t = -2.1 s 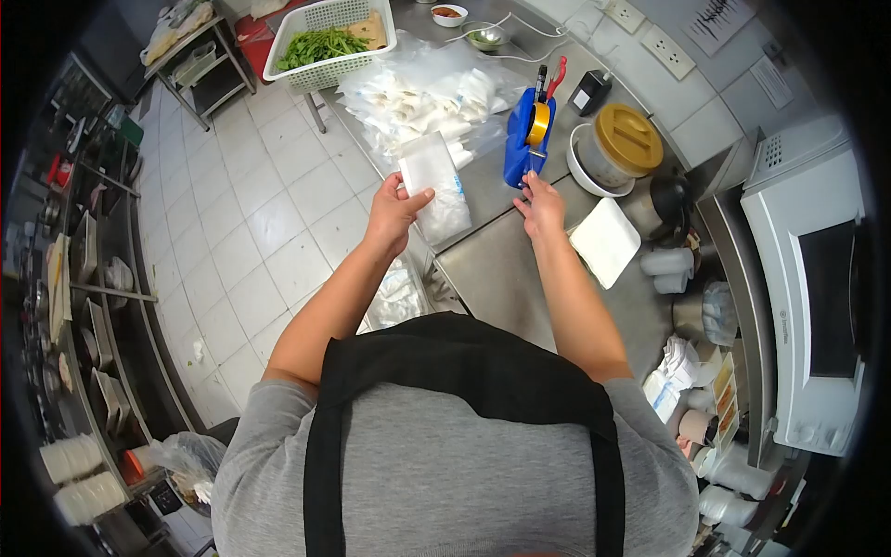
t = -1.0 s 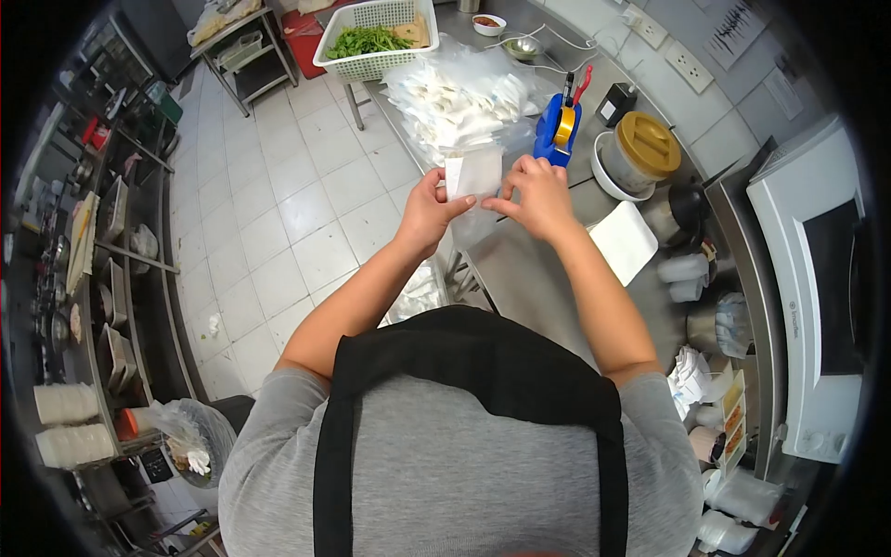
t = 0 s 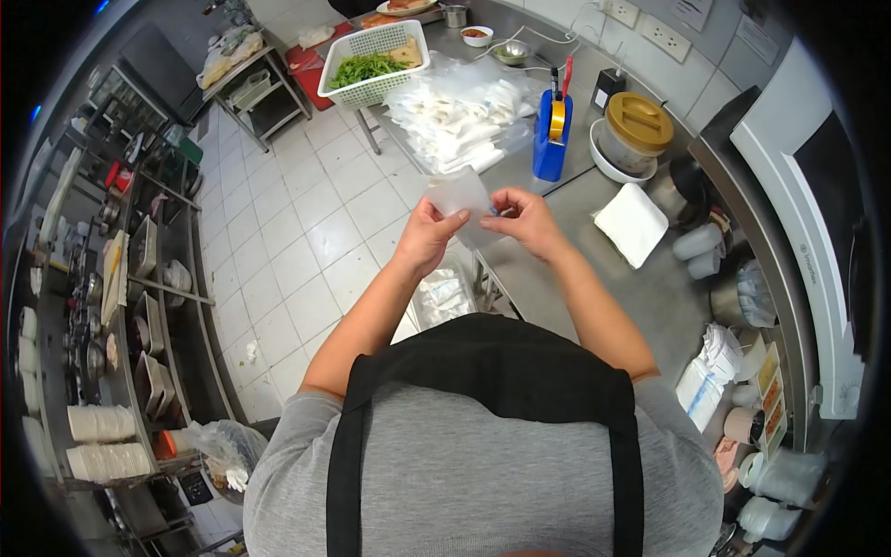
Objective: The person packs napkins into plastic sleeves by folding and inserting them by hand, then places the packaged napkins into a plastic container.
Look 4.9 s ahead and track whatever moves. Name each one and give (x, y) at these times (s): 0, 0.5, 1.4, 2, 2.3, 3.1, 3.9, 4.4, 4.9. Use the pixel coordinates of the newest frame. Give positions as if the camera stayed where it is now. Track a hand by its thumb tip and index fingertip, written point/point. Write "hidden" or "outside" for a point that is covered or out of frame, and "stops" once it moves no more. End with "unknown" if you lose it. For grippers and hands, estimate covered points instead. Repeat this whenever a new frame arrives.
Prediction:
clear plastic sleeve with white napkin: (462, 203) (457, 216) (425, 276) hidden hidden hidden hidden hidden hidden
clear plastic sleeve with white napkin: hidden hidden hidden hidden hidden (514, 169) (557, 268) (558, 257) (570, 267)
left hand: (465, 213)/(457, 183) (430, 235)/(423, 219) (386, 247)/(362, 239) (446, 83)/(440, 75) (467, 85)/(459, 76) (551, 203)/(553, 182) (493, 255)/(509, 253) (516, 229)/(509, 229) (543, 236)/(562, 230)
right hand: (482, 223)/(484, 207) (490, 232)/(475, 202) (504, 252)/(506, 231) (508, 251)/(510, 232) (508, 251)/(511, 231) (541, 197)/(559, 177) (591, 315)/(584, 299) (605, 281)/(606, 288) (609, 278)/(618, 278)

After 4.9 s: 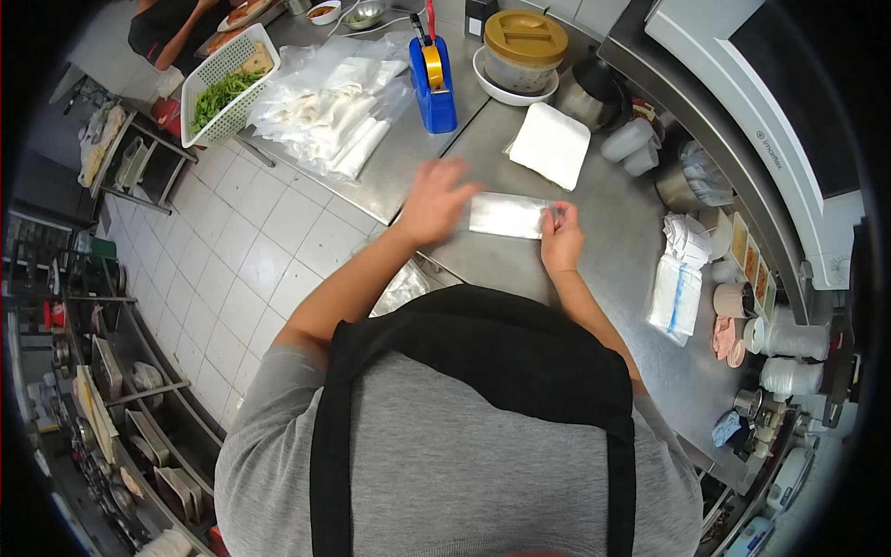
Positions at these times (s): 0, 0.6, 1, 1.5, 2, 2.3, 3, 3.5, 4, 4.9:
clear plastic sleeve with white napkin: (501, 214) (476, 206) (491, 207) (493, 216) (496, 213) (494, 213) (494, 216) stops
left hand: (460, 198)/(478, 184) (453, 234)/(454, 220) (480, 240)/(487, 228) (475, 246)/(485, 235) (473, 225)/(494, 216) (477, 226)/(491, 215) (473, 243)/(483, 232) (476, 242)/(494, 231) (477, 244)/(488, 235) (468, 258)/(481, 252)
right hand: (546, 211)/(556, 207) (497, 159)/(501, 138) (491, 220)/(482, 198) (492, 212)/(488, 188) (500, 298)/(513, 285) (488, 279)/(499, 273) (491, 284)/(503, 267) (493, 285)/(494, 281) (500, 291)/(498, 287) (524, 265)/(509, 259)

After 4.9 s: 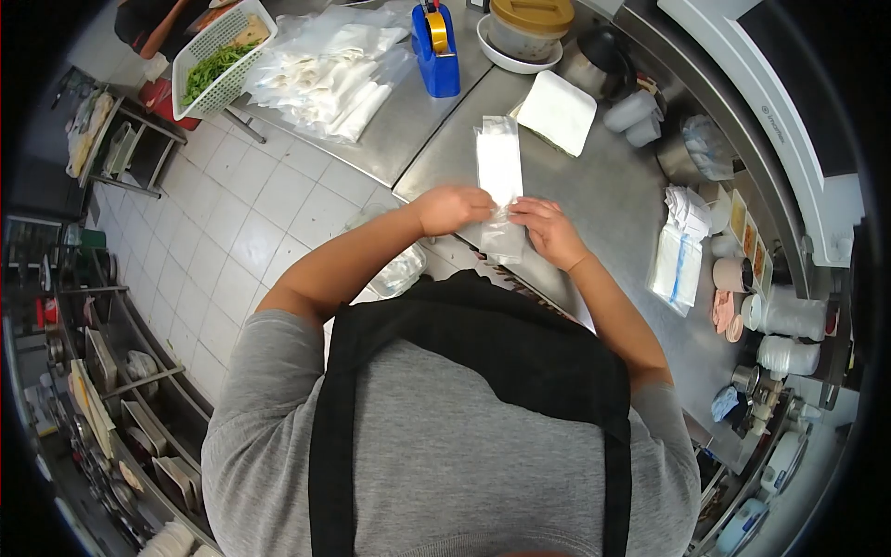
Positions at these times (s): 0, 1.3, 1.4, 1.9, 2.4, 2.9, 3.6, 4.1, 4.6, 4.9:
clear plastic sleeve with white napkin: (500, 181) (500, 195) (499, 197) (500, 187) (498, 175) (498, 168) (492, 160) (438, 141) (376, 111) (377, 103)
left hand: (475, 220)/(488, 213) (485, 264)/(492, 256) (484, 265)/(491, 257) (488, 249)/(497, 235) (491, 237)/(492, 222) (490, 195)/(478, 194) (485, 178)/(472, 169) (432, 147)/(424, 135) (367, 114)/(359, 112) (369, 104)/(360, 103)
right hand: (532, 227)/(516, 221) (470, 133)/(472, 123) (475, 131)/(474, 120) (532, 239)/(515, 220) (516, 224)/(519, 213) (508, 187)/(519, 187) (494, 167)/(502, 168) (454, 131)/(455, 133) (433, 43)/(438, 55) (446, 55)/(441, 60)

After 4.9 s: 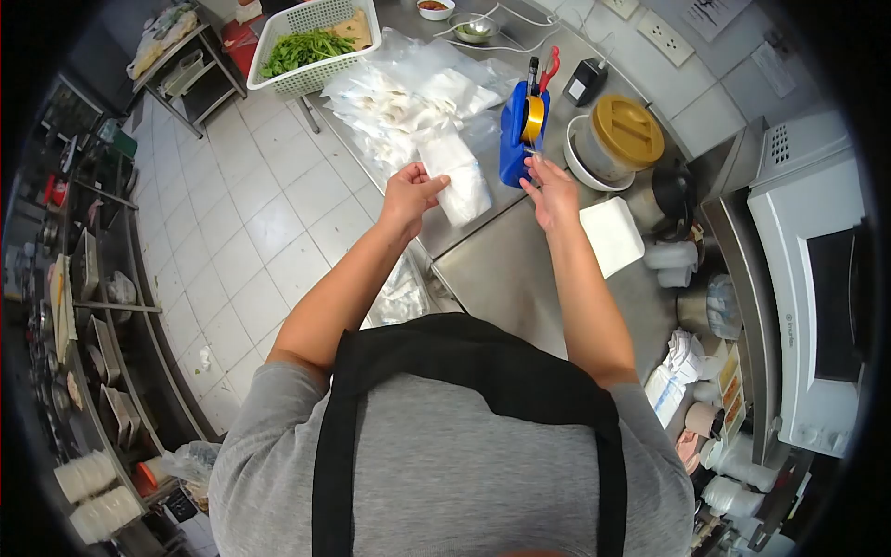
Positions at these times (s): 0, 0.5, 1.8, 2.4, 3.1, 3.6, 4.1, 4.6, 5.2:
clear plastic sleeve with white napkin: (455, 178) (452, 174) (453, 227) (454, 238) (486, 241) (472, 258) (465, 263) (395, 269) (385, 307)
left hand: (448, 177)/(439, 171) (446, 172)/(440, 169) (448, 227)/(447, 214) (442, 237)/(441, 223) (432, 248)/(431, 244) (444, 261)/(434, 265) (438, 273)/(432, 268) (366, 277)/(362, 274) (354, 302)/(335, 295)
right hand: (536, 155)/(529, 156) (526, 176)/(522, 176) (524, 243)/(532, 234) (496, 265)/(497, 253) (520, 247)/(521, 239) (489, 265)/(497, 254) (473, 273)/(475, 263) (496, 259)/(485, 255) (489, 280)/(490, 272)

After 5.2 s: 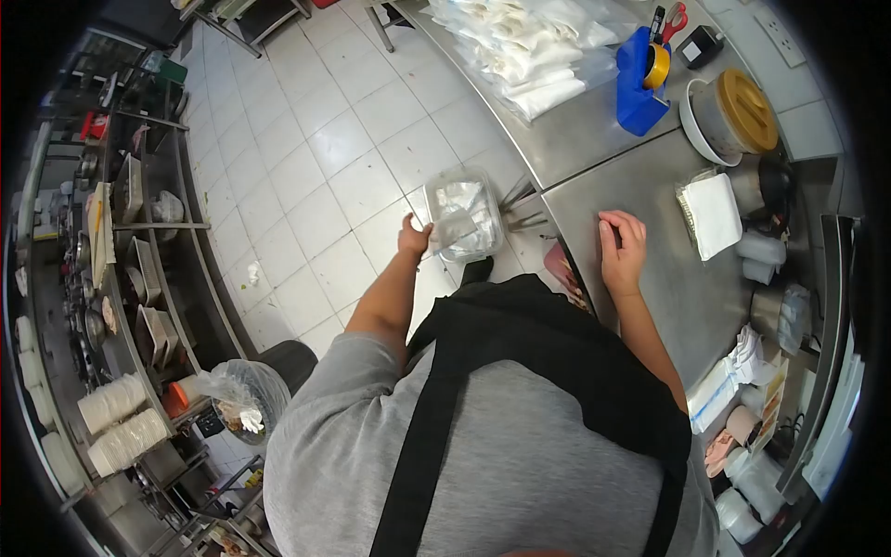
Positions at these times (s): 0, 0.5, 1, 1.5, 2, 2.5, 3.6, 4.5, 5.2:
clear plastic sleeve with white napkin: hidden hidden hidden hidden (587, 19) (644, 119) (661, 260) (655, 299) (680, 314)
clear plastic sleeve with white napkin: hidden hidden hidden hidden hidden (609, 80) (599, 152) stops
left hand: (432, 225)/(410, 215) (439, 72)/(422, 56) outside outside (580, 4)/outside (617, 137)/(601, 95) (603, 220)/(617, 226) (631, 242)/(619, 240) (641, 321)/(649, 319)
right hand: (603, 225)/(605, 217) (601, 223)/(605, 215) (604, 225)/(610, 217) (606, 226)/(613, 218) (599, 230)/(619, 209) (674, 163)/(682, 142) (690, 314)/(693, 317) (681, 333)/(681, 337) (716, 287)/(728, 283)

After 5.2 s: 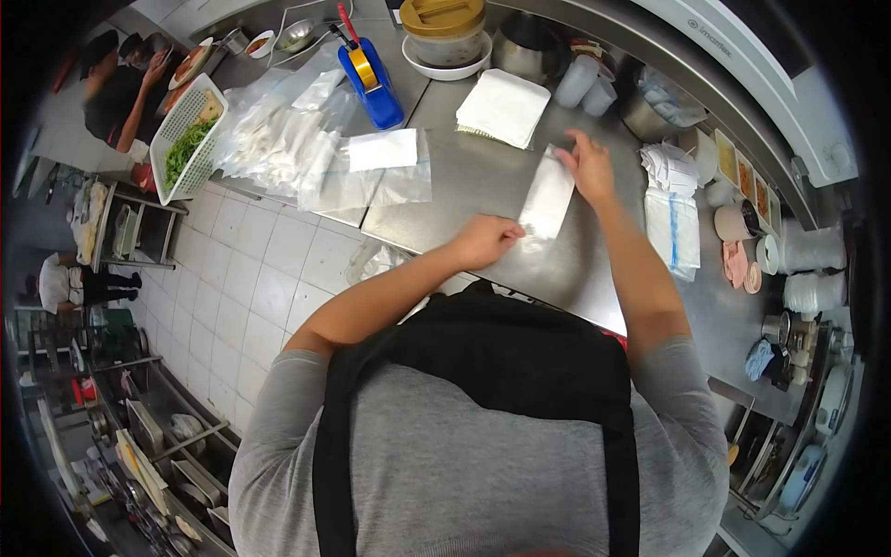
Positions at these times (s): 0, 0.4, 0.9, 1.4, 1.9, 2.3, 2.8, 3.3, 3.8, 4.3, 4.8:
clear plastic sleeve with white napkin: (544, 205) (547, 208) (551, 208) (557, 210) (557, 211) (553, 215) (550, 216) (549, 217) (550, 216) (555, 214) (562, 220)
left hand: (509, 243)/(518, 236) (521, 249)/(531, 237) (527, 238)/(539, 228) (534, 230)/(539, 226) (529, 230)/(535, 226) (531, 233)/(541, 231) (512, 239)/(531, 239) (504, 265)/(534, 246) (498, 263)/(533, 243) (524, 240)/(542, 233) (513, 244)/(532, 240)
right hand: (559, 153)/(566, 138) (574, 217)/(568, 204) (541, 272)/(553, 261) (536, 275)/(542, 274) (521, 277)/(528, 272) (566, 273)/(558, 261) (542, 293)/(543, 263) (546, 284)/(548, 278) (539, 290)/(542, 281) (556, 278)/(568, 262) (548, 279)/(548, 262)

